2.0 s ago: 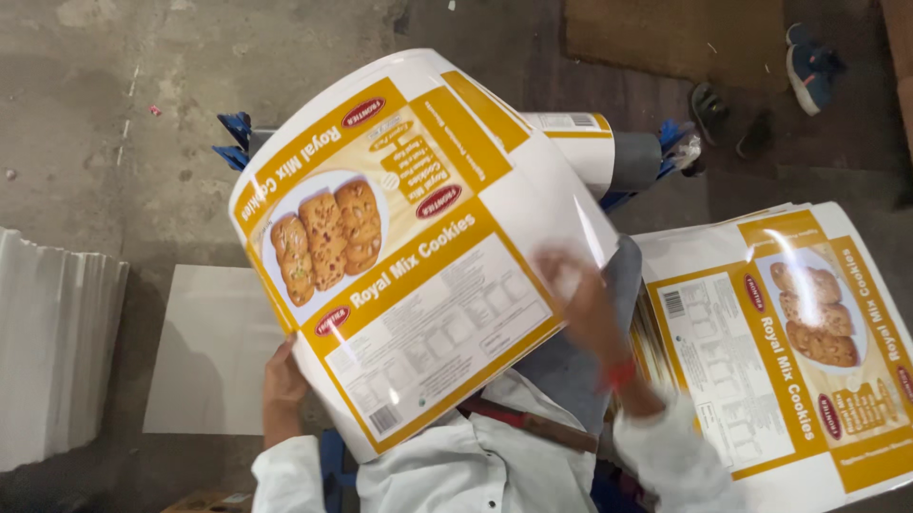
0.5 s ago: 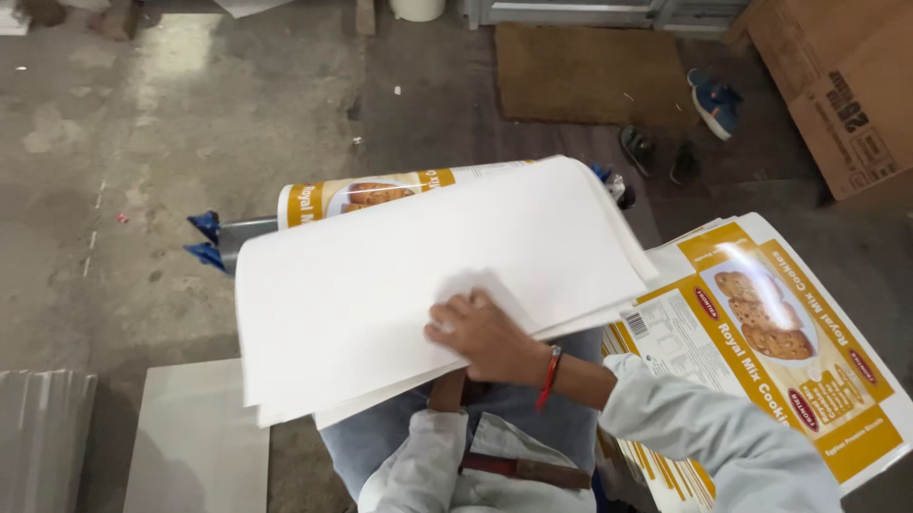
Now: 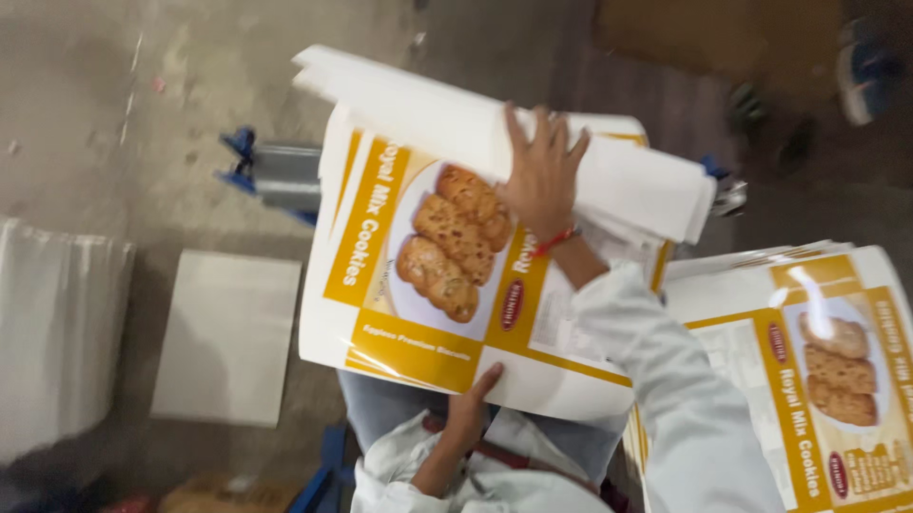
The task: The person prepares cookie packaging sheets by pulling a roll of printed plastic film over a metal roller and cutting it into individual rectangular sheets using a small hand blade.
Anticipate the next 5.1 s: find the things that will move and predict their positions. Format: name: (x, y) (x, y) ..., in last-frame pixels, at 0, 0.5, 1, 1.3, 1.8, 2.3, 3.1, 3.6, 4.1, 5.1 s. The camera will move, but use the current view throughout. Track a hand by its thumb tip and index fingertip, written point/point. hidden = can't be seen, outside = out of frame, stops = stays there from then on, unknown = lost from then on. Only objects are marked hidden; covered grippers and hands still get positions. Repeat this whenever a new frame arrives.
bunch of printed cookie packaging sheets: (492, 242) (490, 268) (534, 303) (527, 313) (520, 353) (481, 302) outside (880, 464) (854, 462) (850, 440)
roll of printed film on grey roller: (292, 174) (292, 174) (292, 174) (292, 174) (292, 174) (292, 174) (292, 174) (292, 174) (292, 174) (469, 200)
red blade with wooden handle: (499, 452) (499, 452) (499, 452) (499, 452) (499, 452) (499, 452) (499, 452) (499, 452) (499, 452) (524, 418)
left hand: (494, 370)/(491, 356) (455, 334)/(449, 307) (393, 151)/(374, 152) (315, 208)/(312, 196) (348, 374)/(340, 357) (347, 345)/(332, 332) (605, 386)/(595, 345) (726, 352)/(700, 318) (696, 356)/(709, 303) (472, 206)/(450, 186)
right hand: (508, 175)/(508, 110) (572, 186)/(587, 183) (591, 372)/(616, 350) (665, 378)/(672, 363) (633, 455)/(653, 434) (620, 358)/(623, 335) outside outside outside (567, 459)/(554, 438)

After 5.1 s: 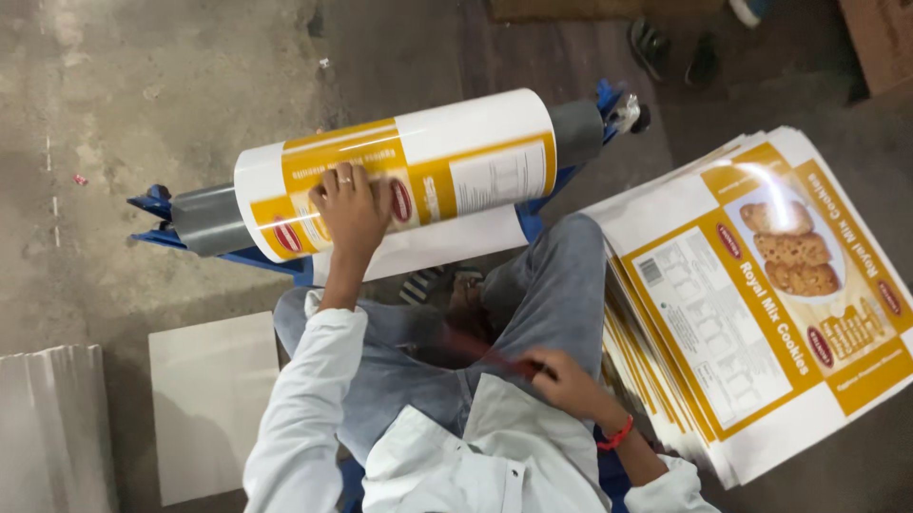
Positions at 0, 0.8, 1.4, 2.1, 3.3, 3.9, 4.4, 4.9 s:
roll of printed film on grey roller: (397, 174) (397, 172) (399, 174) (388, 174) (405, 171) (385, 185) (393, 180) (378, 185)
red blade with wooden handle: (496, 356) (328, 262) (507, 198) (521, 198) (330, 257) (529, 191) (317, 260) (518, 205)
left hand: (380, 174)/(355, 161) (418, 196)/(383, 143) (380, 151)/(364, 130) (393, 141)/(380, 131) (433, 180)/(400, 133) (393, 152)/(370, 141) (414, 181)/(384, 142) (383, 146)/(368, 143)
right hand: (528, 374)/(515, 360) (352, 285)/(346, 285) (511, 176)/(495, 196) (515, 195)/(500, 214) (350, 279)/(346, 287) (526, 186)/(509, 209) (321, 306)/(315, 284) (509, 216)/(497, 235)

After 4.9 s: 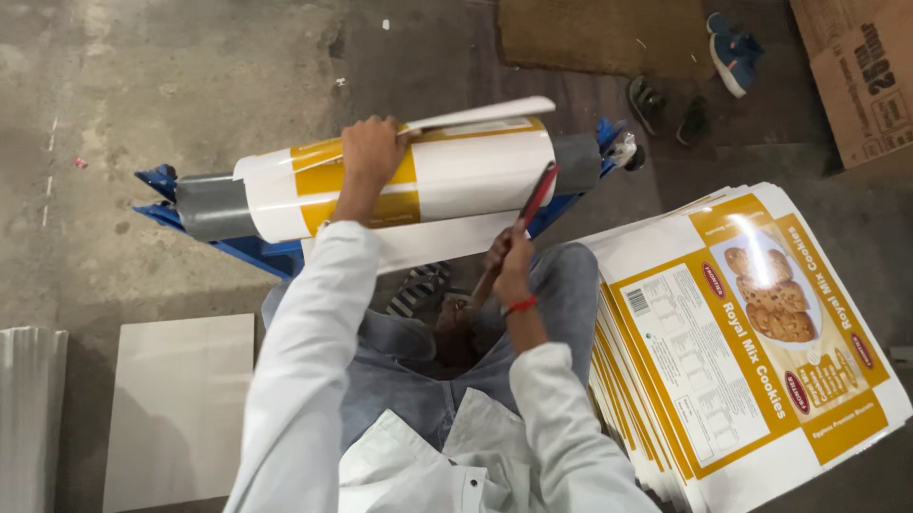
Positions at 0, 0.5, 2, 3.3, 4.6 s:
red blade with wooden handle: (522, 221) (339, 246) (490, 236) (511, 234) (532, 208)
left hand: (407, 145)/(393, 141) (426, 179)/(405, 148) (405, 183)/(402, 149) (393, 167)/(380, 143) (385, 145)/(380, 122)
right hand: (516, 225)/(502, 242) (359, 264)/(357, 278) (502, 210)/(493, 235) (515, 222)/(499, 241) (536, 203)/(520, 221)

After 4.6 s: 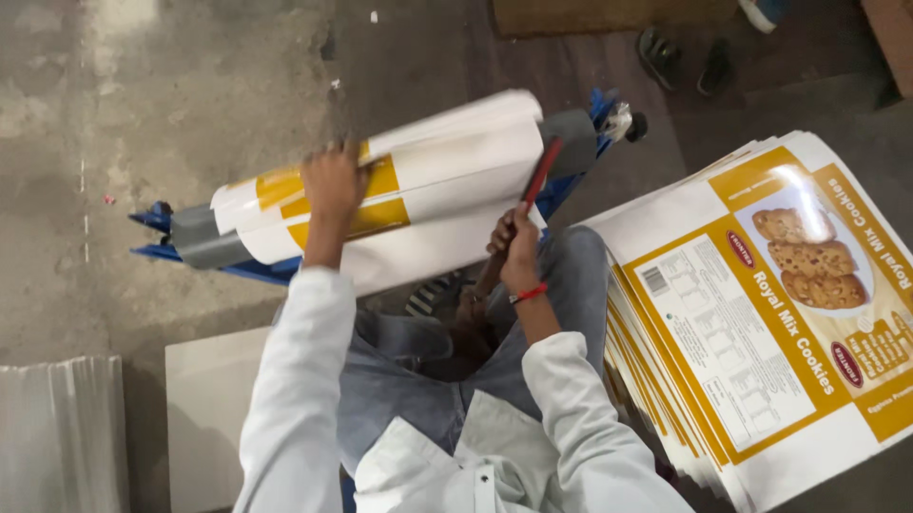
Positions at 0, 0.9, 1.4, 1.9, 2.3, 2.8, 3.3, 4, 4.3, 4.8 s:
bunch of printed cookie packaging sheets: hidden hidden hidden hidden hidden hidden (398, 197) (403, 271) (421, 277) (411, 257)
roll of printed film on grey roller: (382, 185) (392, 186) (390, 202) (388, 193) (382, 181) (389, 191) (407, 215) (262, 251) stops
red blade with wooden handle: (522, 209) (395, 291) (453, 262) (486, 216) (520, 203) (407, 290) (428, 361) (458, 465) stops
left hand: (362, 165)/(354, 143) (377, 185)/(370, 158) (369, 199)/(361, 172) (367, 184)/(351, 159) (369, 200)/(353, 161) (366, 204)/(357, 180) (367, 210)/(364, 197) (395, 404)/(379, 373) (195, 351)/(208, 337) (150, 397)/(238, 300)
right hand: (525, 203)/(511, 223) (399, 264)/(401, 278) (463, 242)/(460, 267) (484, 200)/(482, 215) (521, 193)/(511, 208) (409, 267)/(413, 279) (504, 426)/(504, 415) (554, 274)/(556, 261) (582, 327)/(582, 313) (584, 265)/(575, 249)

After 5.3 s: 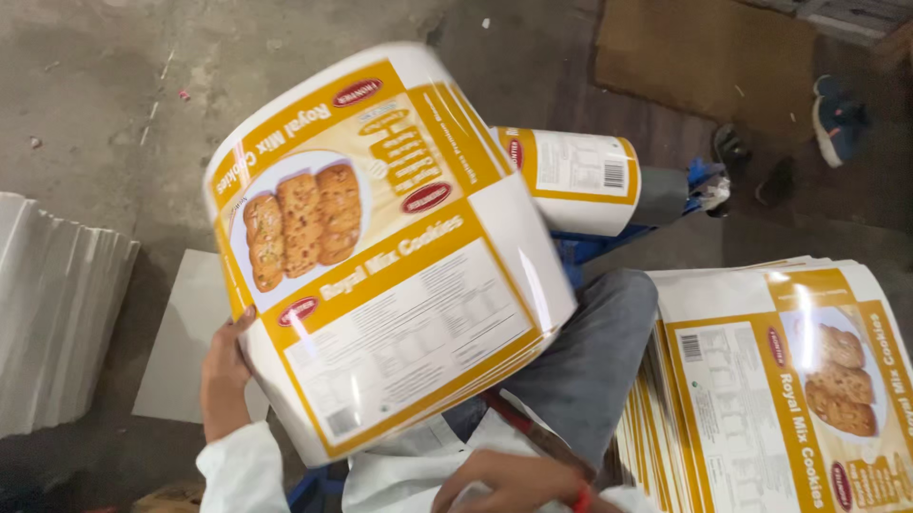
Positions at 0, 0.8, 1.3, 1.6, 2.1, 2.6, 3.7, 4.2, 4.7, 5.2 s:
bunch of printed cookie packaging sheets: (385, 264) (402, 246) (517, 124) (534, 198) (526, 225) (536, 207) (542, 181) (544, 180) (531, 224) (538, 189)
left hand: (251, 314)/(259, 310) (219, 258)/(249, 251) (458, 272)/(448, 232) (499, 241)/(508, 233) (492, 307)/(489, 300) (481, 277)/(487, 267) (406, 176)/(403, 158) (414, 154)/(398, 134) (328, 204)/(316, 179) (380, 277)/(368, 258)
right hand: (468, 510)/(451, 510) (519, 226)/(517, 224) (524, 220)/(514, 185) (555, 278)/(516, 243) (546, 205)/(558, 142) (632, 119)/(623, 99) (643, 269)/(646, 263) (645, 263)/(649, 264) (694, 313)/(704, 298) (619, 310)/(630, 298)

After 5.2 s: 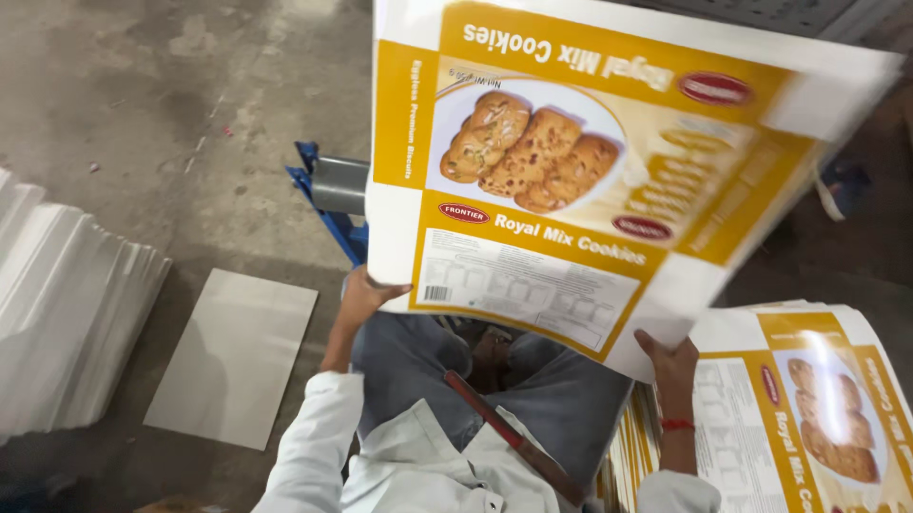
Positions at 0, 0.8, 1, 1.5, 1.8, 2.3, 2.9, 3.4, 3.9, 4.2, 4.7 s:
bunch of printed cookie packaging sheets: (564, 214) (785, 287) outside (810, 430) (827, 430) stops
roll of printed film on grey roller: (342, 185) (342, 185) (342, 185) (342, 185) (342, 185) (342, 185) (530, 184) (526, 185) (530, 187) (519, 200) (543, 214)
red blade with wooden handle: (514, 436) (514, 436) (514, 436) (514, 436) (514, 436) (514, 436) (540, 404) (653, 261) (464, 276) (510, 271) hidden
left hand: (406, 289)/(396, 270) (564, 275)/(556, 250) (747, 306)/(733, 280) (691, 328)/(681, 300) (700, 317)/(692, 278) (540, 159)/(535, 152) (528, 176)/(518, 152) (542, 161)/(527, 148) (552, 214)/(545, 156) (547, 204)/(537, 161) (562, 247)/(554, 181)
right hand: (638, 338)/(649, 327) (816, 489)/(848, 497) outside outside outside outside (591, 433)/(587, 415) (651, 266)/(648, 267) (487, 245)/(485, 245) (517, 260)/(514, 262) (510, 262)/(501, 258)

